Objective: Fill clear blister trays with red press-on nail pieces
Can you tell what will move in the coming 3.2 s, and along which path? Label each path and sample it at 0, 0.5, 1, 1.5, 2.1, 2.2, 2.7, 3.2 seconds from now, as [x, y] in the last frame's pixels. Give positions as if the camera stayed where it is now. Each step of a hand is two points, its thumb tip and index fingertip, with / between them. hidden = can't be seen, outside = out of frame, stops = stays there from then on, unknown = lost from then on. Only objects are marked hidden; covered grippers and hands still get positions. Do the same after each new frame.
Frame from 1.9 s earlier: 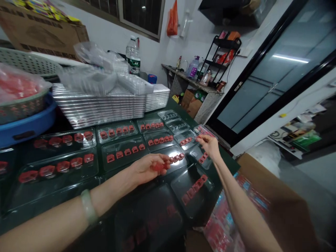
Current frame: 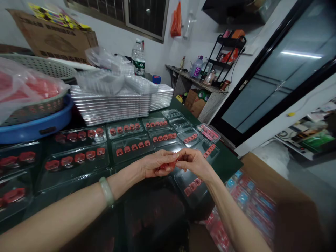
small handful of red nail pieces: [164, 166] [167, 158] [163, 156] [159, 157] [160, 153] [159, 155] [156, 166] [149, 167]
red nail piece: [176, 160] [199, 133] stops
left hand: [178, 155]/[179, 162] [175, 152]/[178, 153] [167, 151]/[169, 152] [165, 150]/[167, 150] [163, 148]/[167, 147] [164, 148]/[167, 148] [165, 155]/[165, 156] [159, 156]/[160, 157]
right hand: [178, 164]/[176, 159] [198, 135]/[197, 134] [197, 131]/[199, 132] [197, 129]/[199, 128] [197, 132]/[197, 131] [192, 133]/[191, 130] [166, 158]/[164, 155] [162, 160]/[159, 155]

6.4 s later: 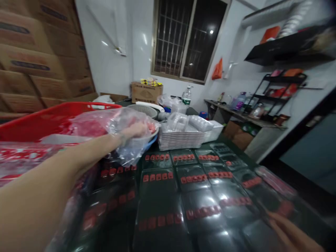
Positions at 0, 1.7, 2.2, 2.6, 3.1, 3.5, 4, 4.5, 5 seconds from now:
large handful of red nail pieces: hidden hidden hidden hidden [165, 231] outside outside outside [202, 238]
red nail piece: hidden hidden hidden hidden hidden hidden outside outside [244, 250]

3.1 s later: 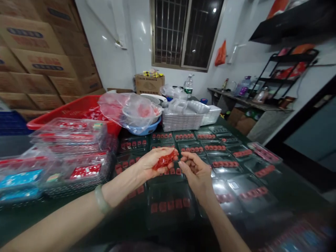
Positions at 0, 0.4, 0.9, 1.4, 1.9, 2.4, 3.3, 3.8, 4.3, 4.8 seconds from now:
large handful of red nail pieces: [165, 160] [183, 175] [183, 176] [187, 180] [190, 171] [196, 166] [188, 154] [189, 155] [190, 153] [196, 158]
red nail piece: hidden [194, 169] [195, 171] [199, 171] [202, 163] [205, 159] [228, 137] stops
left hand: [173, 151]/[176, 151] [196, 165]/[197, 164] [196, 167]/[195, 168] [199, 171]/[198, 171] [200, 162]/[198, 166] [202, 155]/[204, 162] [194, 147]/[195, 149] [195, 148]/[195, 151] [191, 141]/[199, 149] [199, 143]/[207, 153]
right hand: [182, 163]/[182, 154] [198, 169]/[196, 167] [196, 172]/[199, 167] [198, 175]/[200, 168] [202, 167]/[199, 161] [207, 162]/[205, 161] [228, 135]/[229, 137] [227, 137]/[229, 138] [224, 134]/[226, 132] [205, 153]/[201, 151]

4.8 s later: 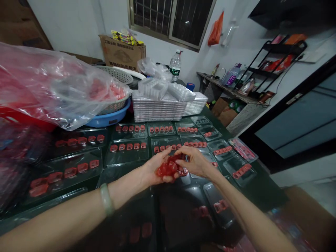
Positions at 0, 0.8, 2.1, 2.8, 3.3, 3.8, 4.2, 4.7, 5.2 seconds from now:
large handful of red nail pieces: [167, 168] [166, 171] [166, 170] [173, 173] [171, 164] [170, 163] [168, 165] [166, 164] [162, 160]
red nail piece: hidden [176, 158] [180, 160] [183, 162] [217, 129] [212, 132] stops
left hand: [172, 147]/[183, 160] [179, 159]/[177, 166] [178, 161]/[178, 166] [188, 162]/[187, 169] [181, 150]/[183, 158] [180, 150]/[181, 158] [178, 152]/[179, 159] [176, 153]/[177, 157] [167, 148]/[173, 153]
right hand: [179, 160]/[175, 157] [177, 160]/[175, 158] [182, 162]/[181, 153] [185, 163]/[184, 162] [217, 128]/[218, 128] [211, 131]/[211, 130] [209, 129]/[209, 127] [209, 131]/[209, 129] [212, 129]/[212, 124]

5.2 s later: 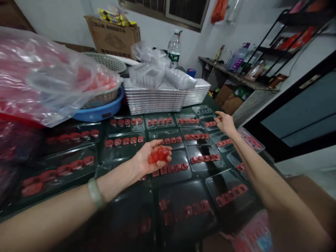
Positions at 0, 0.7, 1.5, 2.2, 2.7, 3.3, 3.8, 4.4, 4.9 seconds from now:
large handful of red nail pieces: [159, 155] [166, 168] [165, 166] [169, 162] [164, 154] [165, 154] [167, 151] [174, 169] [175, 168]
red nail piece: hidden [175, 162] [179, 150] [181, 153] [222, 120] [216, 122] stops
left hand: [164, 142]/[170, 148] [173, 149]/[179, 161] [176, 151]/[177, 152] [179, 151]/[180, 155] [173, 142]/[177, 146] [175, 142]/[175, 145] [174, 140]/[178, 138] [183, 156]/[185, 166] [180, 160]/[183, 164]
right hand: [214, 119]/[214, 113] [178, 163]/[174, 164] [182, 152]/[181, 151] [182, 157]/[179, 154] [222, 117]/[222, 119] [215, 120]/[216, 119] [209, 119]/[209, 117] [183, 160]/[181, 159] [186, 159]/[185, 162]

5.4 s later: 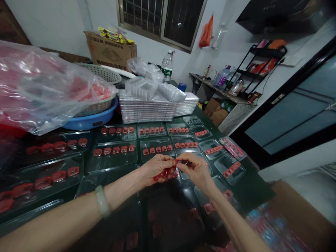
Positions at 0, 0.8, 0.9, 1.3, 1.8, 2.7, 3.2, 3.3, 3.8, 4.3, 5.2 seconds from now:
large handful of red nail pieces: [165, 174] [157, 159] [158, 160] [158, 160] [157, 159] [157, 159] [152, 173] [149, 178] [139, 190] [132, 186] [144, 175]
red nail piece: [176, 162] [210, 128] [209, 130] [207, 131] [207, 130] [204, 130] [206, 132] stops
red nail piece: hidden hidden hidden hidden hidden hidden [164, 162] [164, 163] [157, 175] [150, 173] [159, 161]
left hand: [177, 160]/[176, 167] [165, 152]/[168, 150] [166, 152]/[169, 151] [167, 151]/[170, 152] [166, 153]/[169, 151] [165, 153]/[169, 149] [166, 158]/[165, 162] [165, 160]/[162, 167] [156, 177]/[158, 176] [151, 177]/[152, 179] [159, 159]/[160, 165]
right hand: [179, 164]/[177, 160] [210, 126]/[211, 126] [209, 128]/[210, 127] [206, 128]/[207, 128] [207, 129]/[208, 127] [202, 129]/[202, 124] [166, 164]/[163, 162] [166, 166]/[164, 168] [160, 176]/[161, 177] [152, 175]/[151, 178] [163, 163]/[162, 158]

